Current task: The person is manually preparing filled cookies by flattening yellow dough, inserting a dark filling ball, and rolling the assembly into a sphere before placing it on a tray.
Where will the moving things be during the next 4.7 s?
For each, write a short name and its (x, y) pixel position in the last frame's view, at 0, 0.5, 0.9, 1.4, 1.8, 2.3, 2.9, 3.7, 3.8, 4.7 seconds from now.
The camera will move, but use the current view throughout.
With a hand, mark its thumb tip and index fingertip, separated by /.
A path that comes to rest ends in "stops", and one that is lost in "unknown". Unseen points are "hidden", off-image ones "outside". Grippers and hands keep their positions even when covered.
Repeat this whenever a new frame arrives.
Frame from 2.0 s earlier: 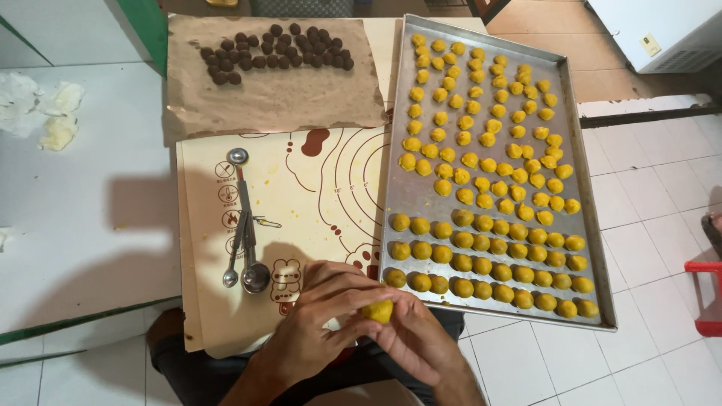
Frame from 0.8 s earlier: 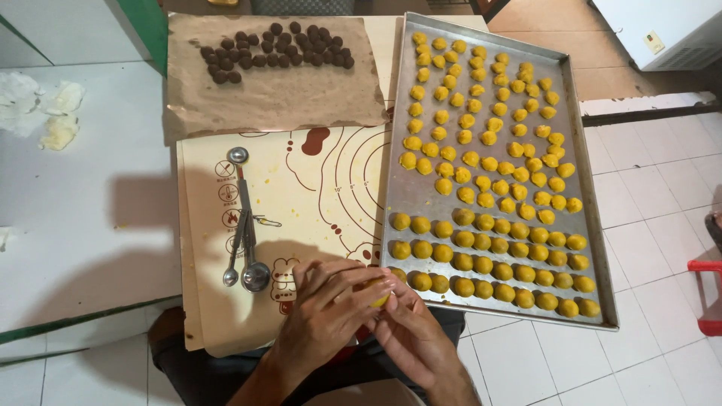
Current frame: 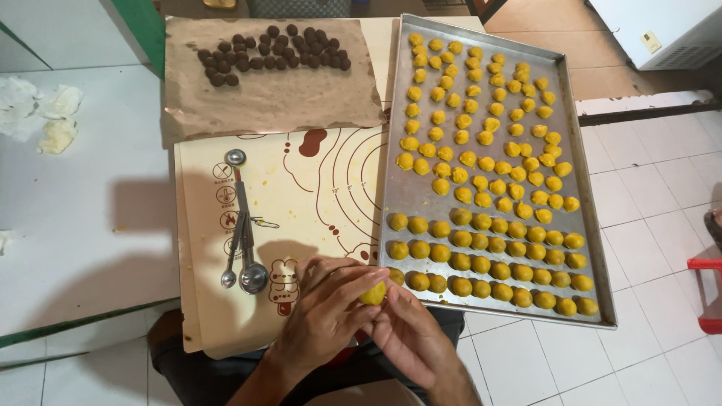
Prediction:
yellow dough ball: (373, 293) (375, 296) (378, 296) (373, 293) (374, 296) (342, 268) (366, 264) (397, 259) (398, 260) (409, 270)
left hand: (377, 305)/(382, 271) (378, 303)/(385, 281) (379, 300)/(386, 282) (378, 306)/(379, 279) (384, 303)/(386, 281) (304, 227)/(346, 189) (342, 207)/(384, 175) (373, 222)/(415, 196) (355, 208)/(401, 178) (371, 203)/(430, 175)
right hand: (387, 287)/(359, 271) (386, 291)/(364, 278) (384, 295)/(366, 266) (384, 294)/(365, 271) (387, 288)/(363, 276) (338, 277)/(334, 240) (359, 292)/(364, 213) (401, 268)/(412, 203) (375, 321)/(387, 230) (411, 317)/(418, 237)

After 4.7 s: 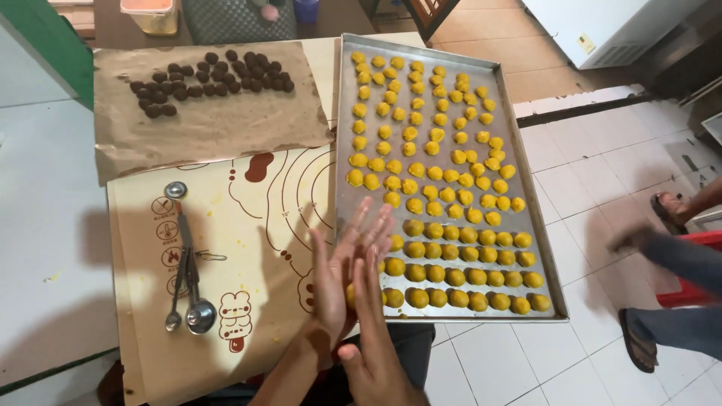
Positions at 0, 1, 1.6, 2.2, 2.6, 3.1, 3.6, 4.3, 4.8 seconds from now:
yellow dough ball: (352, 295) (368, 297) (383, 285) (378, 290) (374, 294) (369, 299) (369, 304) (390, 296) (382, 297)
left hand: (310, 230)/(371, 195) (325, 243)/(384, 211) (362, 252)/(420, 239) (323, 237)/(386, 205) (341, 235)/(399, 209) (334, 225)/(397, 203) (322, 234)/(385, 206) (366, 259)/(425, 250) (360, 248)/(408, 221)
right hand: (347, 349)/(359, 260) (363, 315)/(378, 244) (377, 283)/(391, 220) (355, 360)/(363, 267) (368, 351)/(373, 257) (365, 350)/(377, 263) (362, 352)/(377, 265) (386, 293)/(398, 232) (407, 338)/(390, 242)

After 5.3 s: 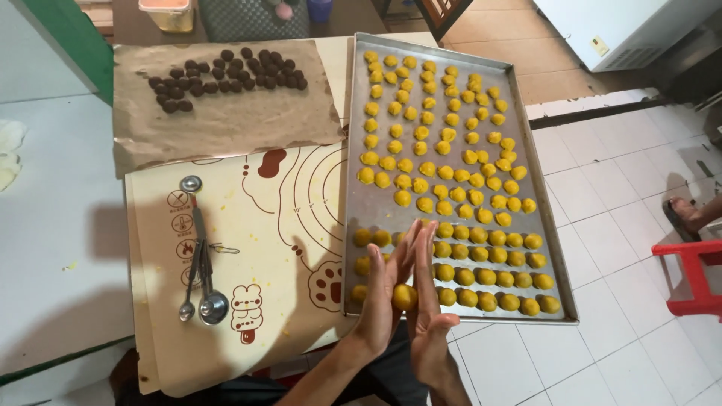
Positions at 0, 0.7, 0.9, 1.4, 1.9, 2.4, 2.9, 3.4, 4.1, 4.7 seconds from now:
yellow dough ball: (404, 297) (406, 300) (405, 300) (395, 300) (399, 301) (387, 312) (399, 317) (418, 314) (438, 313) (415, 308)
left hand: (365, 243)/(415, 215) (358, 251)/(410, 206) (353, 258)/(405, 207) (343, 262)/(394, 197) (333, 277)/(391, 200) (317, 277)/(375, 187) (340, 322)/(405, 213) (410, 319)/(476, 257) (433, 311)/(437, 304) (392, 283)/(420, 237)
right hand: (457, 322)/(422, 229) (479, 322)/(426, 228) (448, 310)/(408, 231) (431, 312)/(395, 241) (421, 304)/(400, 237) (413, 342)/(399, 263) (436, 327)/(410, 258) (440, 282)/(390, 248) (447, 285)/(426, 239) (416, 291)/(409, 247)

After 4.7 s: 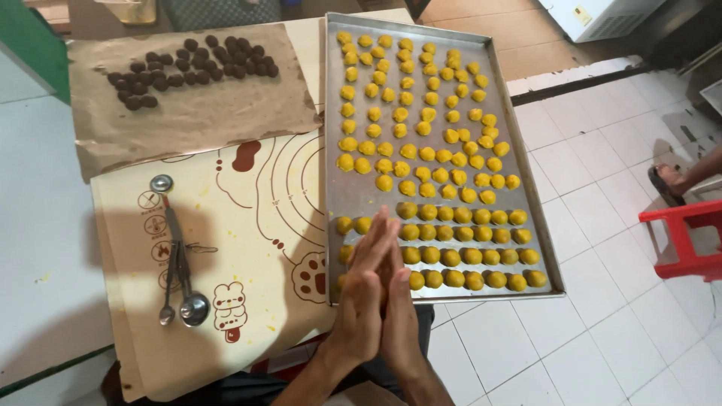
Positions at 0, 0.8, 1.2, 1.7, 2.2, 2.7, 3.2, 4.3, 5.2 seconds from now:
yellow dough ball: (394, 294) (366, 291) (323, 303) (330, 291) (354, 292) (348, 300) hidden (350, 297) (356, 291)
left hand: (369, 270)/(398, 221) (315, 244)/(377, 208) (251, 255)/(327, 207) (274, 263)/(336, 219) (316, 262)/(373, 247) (328, 261)/(368, 224) (306, 246)/(375, 219) (294, 248)/(374, 226) (300, 240)/(375, 217)
right hand: (396, 277)/(389, 232) (356, 343)/(370, 256) (317, 344)/(339, 259) (313, 326)/(332, 241) (341, 303)/(362, 221) (337, 316)/(347, 232) (314, 361)/(328, 261) (352, 326)/(355, 240) (345, 308)/(360, 235)

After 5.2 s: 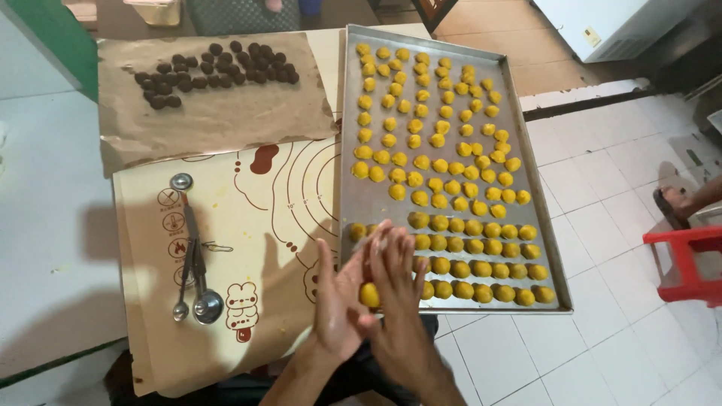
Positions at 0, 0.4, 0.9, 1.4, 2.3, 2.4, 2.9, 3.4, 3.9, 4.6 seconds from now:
yellow dough ball: (370, 294) (359, 296) (367, 291) (378, 288) hidden hidden hidden (354, 303) (365, 299) hidden
left hand: (317, 242)/(390, 223) (313, 230)/(382, 218) (322, 244)/(395, 232) (350, 250)/(406, 257) (344, 256)/(408, 252) (342, 248)/(405, 234) (323, 248)/(396, 226) (310, 238)/(383, 220) (301, 241)/(372, 213) (346, 254)/(389, 226)
right hand: (360, 310)/(376, 240) (353, 330)/(357, 253) (360, 301)/(365, 228) (359, 289)/(366, 219) (345, 298)/(370, 221) (318, 353)/(335, 252) (326, 360)/(338, 260) (323, 378)/(334, 277) (334, 362)/(346, 267) (349, 318)/(367, 232)

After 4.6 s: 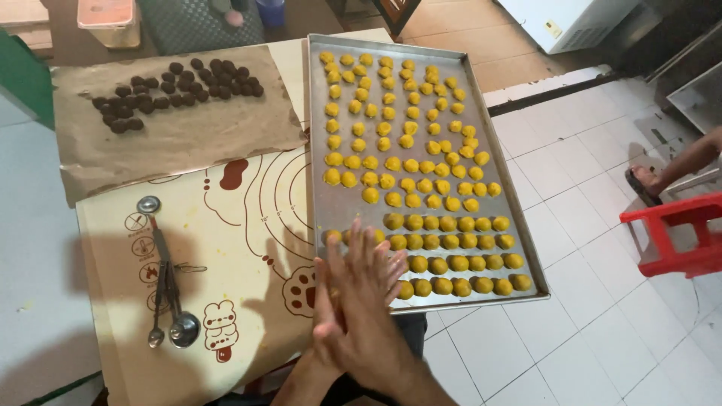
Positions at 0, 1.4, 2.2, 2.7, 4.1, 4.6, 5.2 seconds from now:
yellow dough ball: hidden hidden (360, 296) (384, 284) (370, 212) stops
left hand: (319, 262)/(361, 229) (309, 244)/(381, 224) (332, 245)/(392, 237) (358, 269)/(374, 239) (380, 223)/(359, 209) (368, 228)/(366, 207) (356, 226)/(384, 210)
right hand: (318, 326)/(334, 238) (321, 364)/(328, 265) (363, 317)/(354, 278) (379, 299)/(386, 266) (432, 314)/(424, 301) (427, 316)/(420, 301) (427, 317)/(420, 302)

